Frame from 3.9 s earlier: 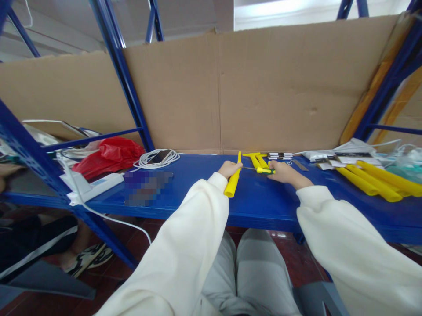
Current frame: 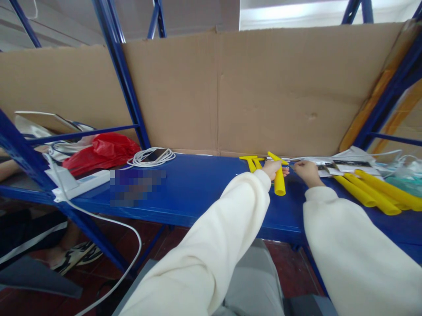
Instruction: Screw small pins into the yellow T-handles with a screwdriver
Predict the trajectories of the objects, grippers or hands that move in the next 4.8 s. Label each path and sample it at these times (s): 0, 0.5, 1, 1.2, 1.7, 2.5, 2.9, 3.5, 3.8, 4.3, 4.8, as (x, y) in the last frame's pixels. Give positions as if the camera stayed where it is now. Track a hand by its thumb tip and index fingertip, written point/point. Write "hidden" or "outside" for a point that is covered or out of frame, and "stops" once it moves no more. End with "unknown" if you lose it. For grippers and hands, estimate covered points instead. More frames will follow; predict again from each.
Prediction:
yellow T-handle: hidden (235, 167) (223, 176) (223, 177) (223, 177) (224, 178) (225, 180) stops
green and yellow screwdriver: hidden (259, 179) (259, 179) (259, 179) (259, 179) (257, 168) stops
right hand: (296, 167)/(292, 166) (290, 172)/(284, 168) (283, 171)/(278, 164) (282, 171)/(278, 166) (260, 169)/(262, 174) (259, 171)/(258, 167) (259, 170)/(257, 165) (257, 170)/(256, 165) (257, 170)/(256, 165) (257, 171)/(255, 166) (259, 170)/(258, 169)

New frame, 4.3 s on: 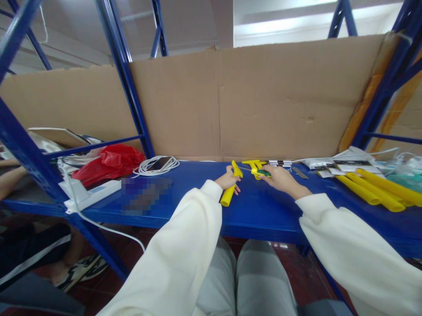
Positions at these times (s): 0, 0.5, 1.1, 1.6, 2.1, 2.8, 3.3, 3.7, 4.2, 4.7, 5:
right hand: (260, 175)/(258, 169) (262, 173)/(261, 173) (265, 174)/(264, 170) (266, 176)/(266, 172) (266, 176)/(266, 169) (265, 174)/(265, 171) (265, 176)/(265, 172) stops

